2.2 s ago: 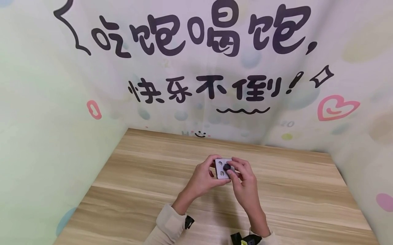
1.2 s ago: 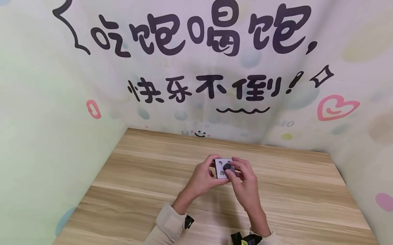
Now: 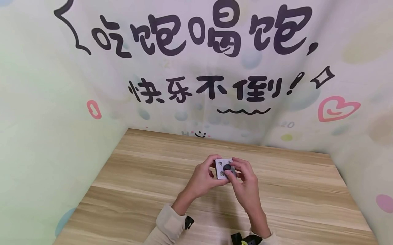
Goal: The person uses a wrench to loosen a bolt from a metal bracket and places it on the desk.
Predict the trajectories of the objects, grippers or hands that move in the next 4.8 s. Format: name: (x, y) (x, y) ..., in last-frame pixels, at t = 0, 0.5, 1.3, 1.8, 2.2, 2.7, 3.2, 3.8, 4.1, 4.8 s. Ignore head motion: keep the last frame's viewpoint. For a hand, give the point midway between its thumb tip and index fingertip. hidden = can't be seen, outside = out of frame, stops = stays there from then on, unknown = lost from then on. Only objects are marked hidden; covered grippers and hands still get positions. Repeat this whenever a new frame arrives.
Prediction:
right hand: (226, 168) (227, 167) (227, 168) (227, 168) (228, 167) (229, 166) (228, 170) (227, 168) (229, 166) (235, 167)

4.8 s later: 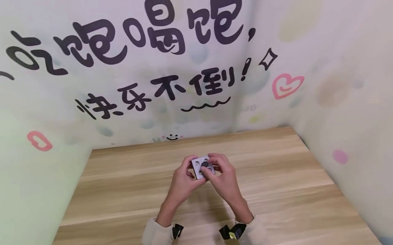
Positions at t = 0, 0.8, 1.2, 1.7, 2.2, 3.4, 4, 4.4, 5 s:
left hand: (204, 167) (198, 168) stops

